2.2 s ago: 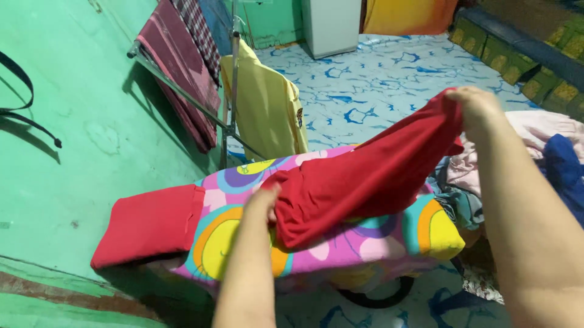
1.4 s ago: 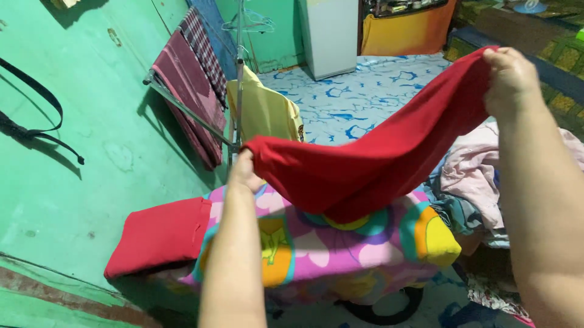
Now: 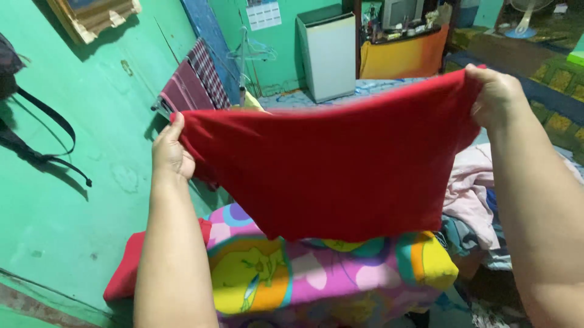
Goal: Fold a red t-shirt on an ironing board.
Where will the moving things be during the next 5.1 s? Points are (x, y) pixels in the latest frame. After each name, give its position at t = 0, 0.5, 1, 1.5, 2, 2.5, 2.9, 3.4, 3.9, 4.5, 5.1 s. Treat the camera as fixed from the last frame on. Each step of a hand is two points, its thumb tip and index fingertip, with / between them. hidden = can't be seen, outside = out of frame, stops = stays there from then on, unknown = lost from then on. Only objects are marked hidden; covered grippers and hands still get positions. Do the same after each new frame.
red t-shirt with white print: (333, 169) (335, 158) (331, 160) (332, 159) (333, 220) (332, 218) (344, 215) (355, 209) (344, 170) (336, 163) (332, 211)
left hand: (187, 116)/(195, 118) (182, 109)/(183, 112) (169, 108)/(174, 115) (179, 123)/(185, 124) (244, 228)/(245, 235) (239, 228)/(240, 226) (275, 208)/(277, 206) (327, 239)/(319, 219) (252, 163)/(251, 158) (246, 163)/(244, 153) (296, 249)/(281, 243)
right hand: (463, 71)/(459, 74) (484, 50)/(482, 50) (476, 54)/(474, 53) (461, 67)/(456, 66) (432, 209)/(426, 208) (355, 231)/(355, 211) (342, 217)/(343, 211) (354, 178)/(347, 179) (417, 93)/(405, 90) (434, 106)/(428, 83) (411, 224)/(416, 201)

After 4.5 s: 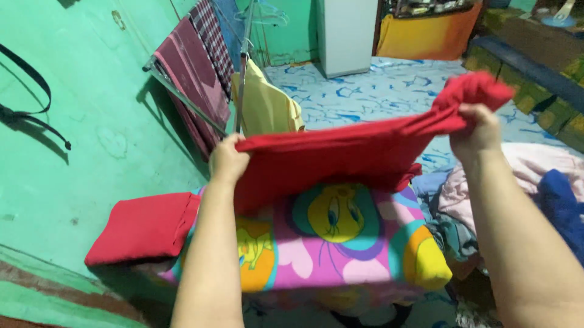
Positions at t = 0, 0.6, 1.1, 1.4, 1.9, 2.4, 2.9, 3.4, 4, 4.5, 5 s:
red t-shirt with white print: (342, 159) (331, 207) (330, 216) (331, 217) (322, 216) (321, 214) (321, 207) (317, 208) (333, 195) (355, 195) (337, 227)
left hand: (244, 149)/(244, 138) (291, 243)/(275, 234) (295, 231)/(291, 229) (295, 226)/(287, 220) (294, 218)/(290, 215) (302, 209)/(300, 207) (278, 195)/(272, 192) (283, 201)/(274, 200) (287, 180)/(275, 181) (302, 170)/(294, 169) (289, 213)/(280, 216)
right hand: (460, 107)/(457, 79) (413, 228)/(421, 204) (349, 236)/(350, 215) (374, 234)/(368, 222) (377, 218)/(378, 206) (371, 220)/(372, 205) (395, 212)/(412, 195) (391, 200)/(403, 192) (420, 143)/(427, 122) (444, 127)/(449, 106) (390, 190)/(376, 178)

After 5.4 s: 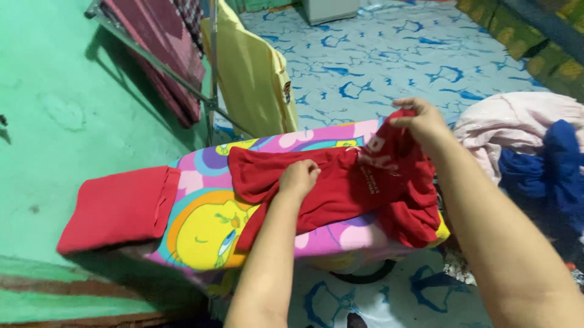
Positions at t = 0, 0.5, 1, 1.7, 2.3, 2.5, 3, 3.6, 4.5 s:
red t-shirt with white print: (342, 187) (362, 163) (354, 161) (352, 158) (353, 107) (346, 115) (353, 112) (356, 124) (342, 63)
left hand: (319, 172)/(314, 168) (326, 168)/(316, 154) (317, 176)/(315, 173) (287, 139)/(283, 148) (265, 70)/(254, 68) (256, 67)/(246, 66) (245, 64)/(236, 62) (273, 101)/(262, 78) (212, 49)/(213, 35)
right hand: (392, 124)/(392, 107) (461, 79)/(468, 58) (454, 73)/(463, 52) (462, 83)/(469, 66) (476, 32)/outside (471, 41)/(499, 2) (491, 29)/outside (486, 51)/(504, 17) (463, 1)/outside

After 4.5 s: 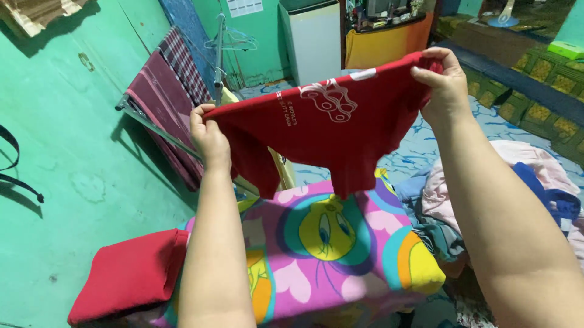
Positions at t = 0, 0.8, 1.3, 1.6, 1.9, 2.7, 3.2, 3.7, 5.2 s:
red t-shirt with white print: (324, 123) (327, 200) (336, 149) (346, 198) (341, 208) (353, 202) (355, 202) (349, 203) (339, 191)
left hand: (212, 120)/(213, 109) (278, 217)/(268, 205) (242, 154)/(249, 145) (285, 218)/(291, 211) (306, 231)/(309, 224) (266, 220)/(265, 225) (281, 196)/(279, 195) (289, 207)/(280, 207) (220, 179)/(206, 161)
right hand: (413, 70)/(427, 52) (394, 209)/(395, 190) (430, 104)/(437, 91) (437, 190)/(435, 181) (336, 239)/(339, 213) (337, 216)/(330, 211) (352, 216)/(352, 216) (342, 221)/(340, 215) (341, 193)/(340, 189)

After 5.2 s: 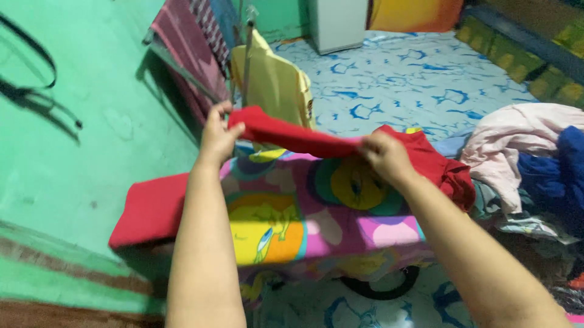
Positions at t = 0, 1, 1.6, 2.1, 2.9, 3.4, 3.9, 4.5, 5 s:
red t-shirt with white print: (360, 148) (349, 191) (343, 184) (343, 191) (341, 194) (338, 182) (328, 115) (313, 119) (338, 78)
left hand: (242, 126)/(229, 106) (247, 237)/(236, 223) (251, 232)/(238, 220) (259, 165)/(257, 153) (254, 168)/(253, 163) (237, 148)/(238, 149) (222, 95)/(224, 88) (187, 24)/(191, 12) (223, 60)/(222, 49)
right hand: (362, 149)/(362, 145) (304, 224)/(306, 218) (277, 247)/(270, 222) (321, 160)/(318, 147) (333, 157)/(337, 149) (339, 150)/(342, 140) (371, 93)/(372, 93) (390, 124)/(384, 123) (439, 70)/(436, 61)

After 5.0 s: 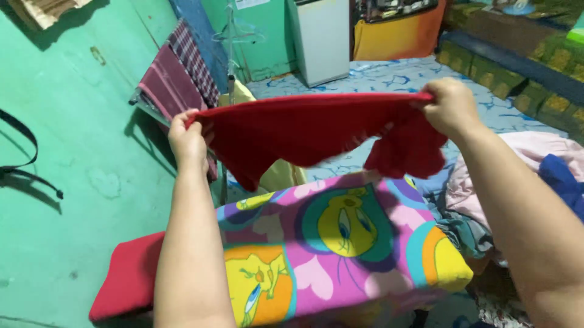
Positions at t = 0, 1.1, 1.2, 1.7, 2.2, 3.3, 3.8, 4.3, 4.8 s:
red t-shirt with white print: (319, 128) (333, 220) (337, 222) (336, 219) (344, 216) (348, 223) (343, 220) (343, 229) (339, 238)
left hand: (202, 120)/(200, 109) (264, 250)/(251, 257) (268, 232)/(256, 232) (273, 223)/(257, 211) (246, 233)/(236, 236) (243, 199)/(237, 200) (237, 250)/(228, 257) (232, 273)/(227, 269) (294, 257)/(278, 239)
right hand: (421, 111)/(417, 103) (368, 220)/(382, 222) (359, 206)/(368, 206) (329, 233)/(336, 204) (306, 263)/(294, 248) (290, 222)/(288, 201) (276, 252)/(269, 229) (285, 296)/(276, 269) (362, 263)/(367, 233)

